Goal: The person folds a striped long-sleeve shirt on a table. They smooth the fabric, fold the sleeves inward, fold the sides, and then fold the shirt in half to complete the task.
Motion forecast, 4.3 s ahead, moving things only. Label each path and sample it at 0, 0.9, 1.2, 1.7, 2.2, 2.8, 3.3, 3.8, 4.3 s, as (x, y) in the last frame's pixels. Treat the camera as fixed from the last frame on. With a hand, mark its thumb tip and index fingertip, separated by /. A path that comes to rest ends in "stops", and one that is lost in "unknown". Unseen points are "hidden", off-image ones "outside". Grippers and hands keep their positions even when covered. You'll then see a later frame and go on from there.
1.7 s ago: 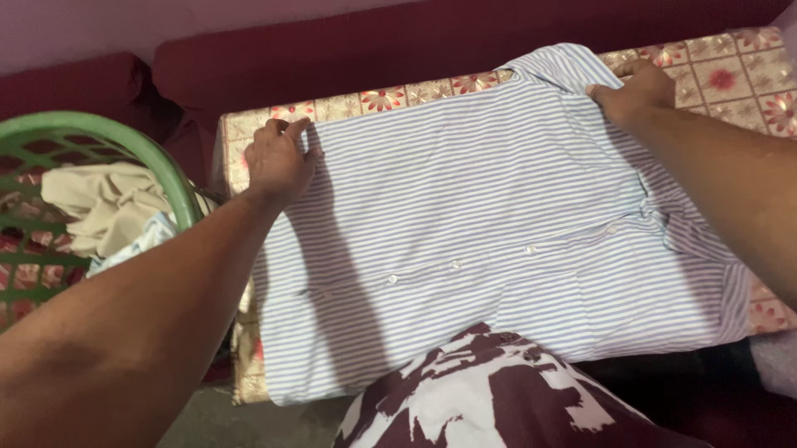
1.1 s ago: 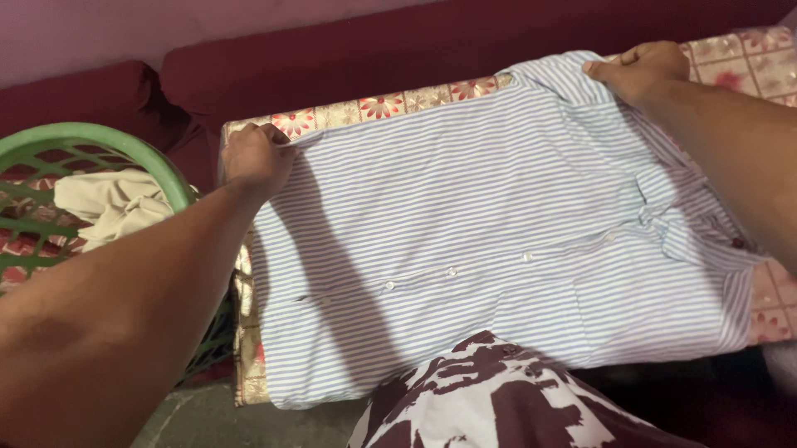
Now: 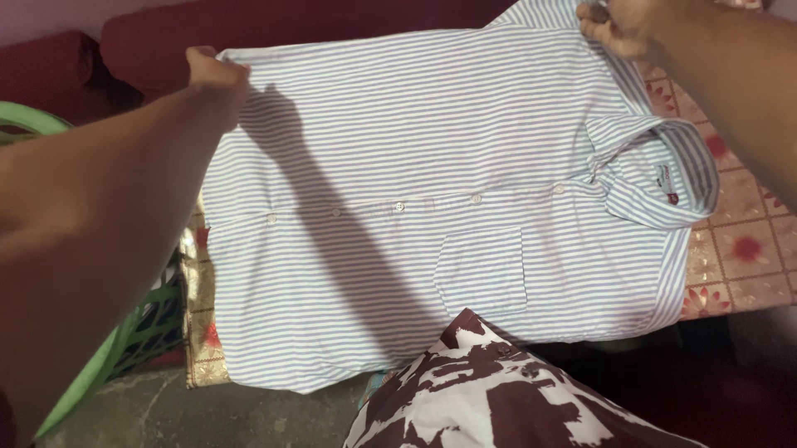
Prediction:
striped long-sleeve shirt: (430, 193) (431, 224) (431, 224) (431, 224) (431, 224) (431, 224) (409, 228) (410, 228) (415, 234)
left hand: (236, 71)/(206, 52) (307, 213)/(276, 174) (293, 208)/(243, 180) (279, 233)/(235, 208) (333, 323)/(298, 282) (271, 368)/(212, 376) (260, 356)/(261, 359) (216, 354)/(229, 340) (231, 369)/(221, 364)

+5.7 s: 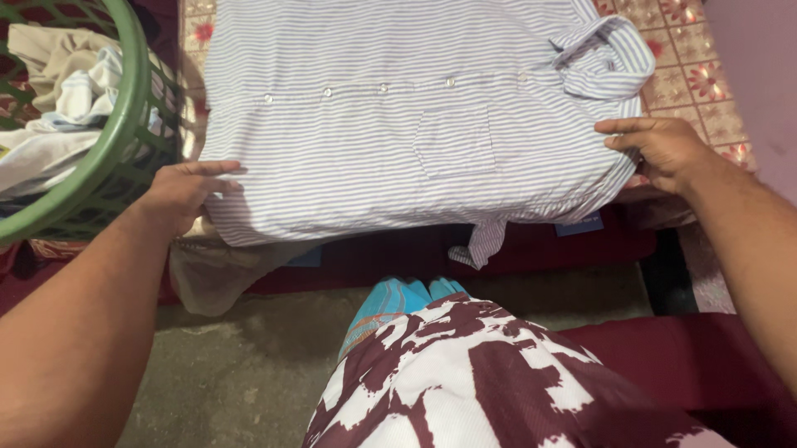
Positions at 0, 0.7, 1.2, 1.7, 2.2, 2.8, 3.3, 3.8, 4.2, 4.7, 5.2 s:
striped long-sleeve shirt: (405, 97) (418, 110) (421, 115) (420, 113) (417, 113) (420, 108) (421, 103) (422, 122) (412, 206) (427, 153) (435, 95)
left hand: (234, 189)/(239, 168) (237, 201)/(247, 179) (235, 201)/(231, 175) (223, 187)/(216, 166) (229, 199)/(234, 176) (220, 208)/(218, 172) (198, 180)/(187, 168) (209, 207)/(200, 179) (222, 280)/(226, 273) (188, 167)/(191, 167) (165, 53)/(166, 48)
right hand: (608, 142)/(597, 131) (624, 162)/(611, 141) (638, 159)/(630, 135) (643, 159)/(636, 135) (646, 156)/(634, 135) (662, 152)/(652, 123) (679, 123)/(688, 105) (695, 122)/(701, 123) (682, 162)/(677, 168) (696, 87)/(703, 84) outside

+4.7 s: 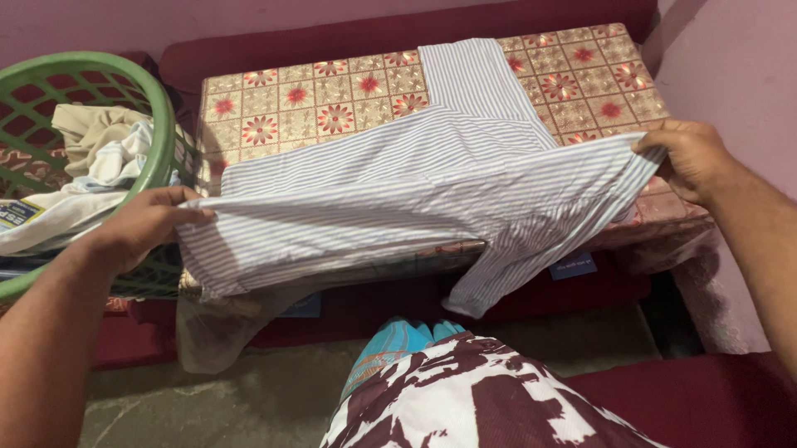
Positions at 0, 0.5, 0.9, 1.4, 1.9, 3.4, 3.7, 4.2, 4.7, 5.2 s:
striped long-sleeve shirt: (417, 199) (422, 142) (423, 105) (429, 134) (426, 169) (407, 154) (405, 170) (404, 192) (409, 251) (405, 231)
left hand: (207, 215)/(208, 216) (198, 123)/(199, 119) (220, 90)/(212, 89) (288, 131)/(280, 133) (294, 164)/(286, 161) (218, 127)/(212, 128) (238, 137)/(230, 138) (237, 156)/(230, 158) (239, 224)/(234, 233) (202, 193)/(215, 198)
right hand: (638, 142)/(643, 139) (631, 71)/(634, 56) (600, 36)/(599, 24) (548, 81)/(547, 81) (534, 135)/(530, 133) (532, 59)/(529, 58) (496, 101)/(494, 102) (509, 135)/(506, 136) (556, 251)/(548, 258) (567, 163)/(563, 173)

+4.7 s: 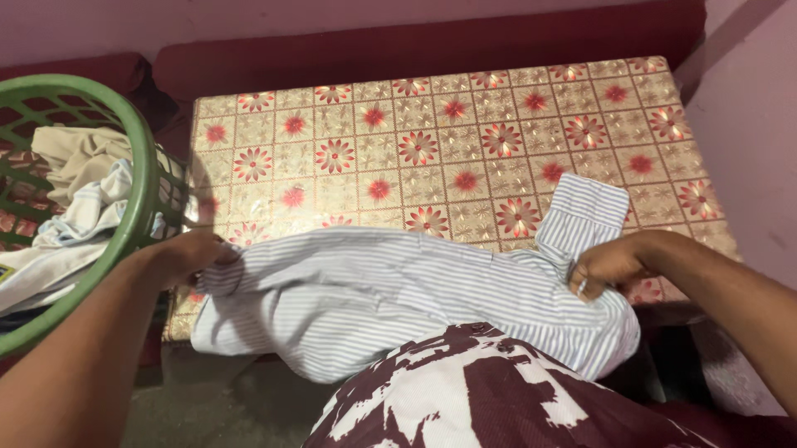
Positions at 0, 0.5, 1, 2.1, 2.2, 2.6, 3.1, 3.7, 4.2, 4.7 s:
striped long-sleeve shirt: (417, 292) (413, 296) (413, 240) (416, 187) (416, 188) (423, 188) (423, 188) (423, 188) (420, 194) (413, 193)
left hand: (232, 255)/(228, 261) (182, 243)/(201, 240) (101, 167)/(135, 157) (235, 112)/(226, 112) (239, 115)/(226, 115) (296, 113)/(286, 82) (412, 150)/(401, 106) (412, 150)/(397, 107) (406, 148)/(391, 106) (555, 243)/(553, 204)
right hand: (582, 301)/(571, 303) (606, 213)/(598, 216) (688, 87)/(662, 94) (575, 77)/(576, 72) (576, 83)/(577, 77) (520, 93)/(537, 70) (435, 149)/(459, 104) (553, 86)/(572, 78) (640, 204)/(643, 186) (610, 242)/(609, 221)

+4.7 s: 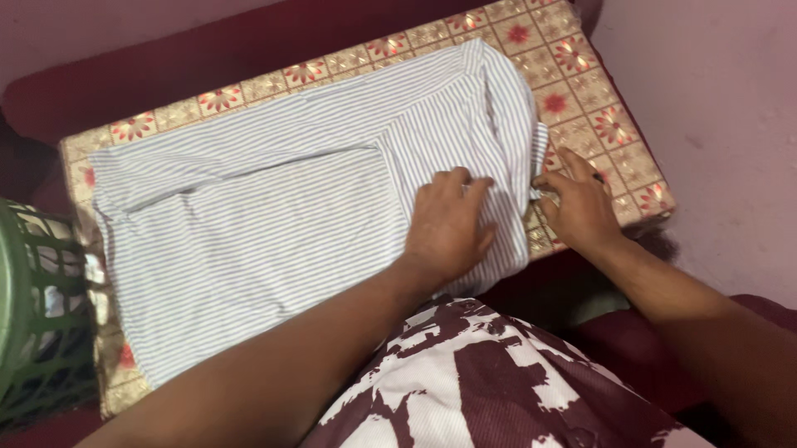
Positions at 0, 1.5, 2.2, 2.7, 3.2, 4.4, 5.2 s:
striped long-sleeve shirt: (330, 199) (335, 204) (344, 208) (339, 200) (342, 199) (368, 215) (369, 208)
left hand: (486, 226)/(478, 185) (502, 190)/(471, 182) (517, 232)/(488, 216) (496, 265)/(482, 244) (521, 319)/(491, 242) (426, 236)/(349, 209) (325, 208)/(351, 202)
right hand: (544, 205)/(540, 184) (583, 337)/(580, 319) (532, 261)/(546, 273) (504, 269)/(538, 273) (506, 240)/(518, 257) (405, 145)/(381, 179) (363, 200)/(384, 189)

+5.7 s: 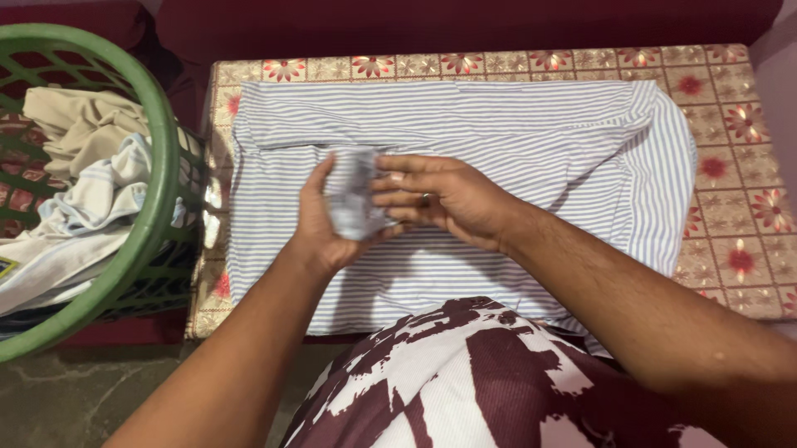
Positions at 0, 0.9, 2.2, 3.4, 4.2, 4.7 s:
left hand: (332, 158)/(381, 172) (255, 125)/(258, 120) (364, 144)/(343, 103) (315, 154)/(237, 98) (412, 215)/(404, 170) (400, 240)/(376, 196)
right hand: (401, 175)/(384, 173) (613, 129)/(613, 115) (513, 140)/(558, 100) (529, 151)/(602, 97) (489, 212)/(512, 167) (610, 205)/(619, 197)

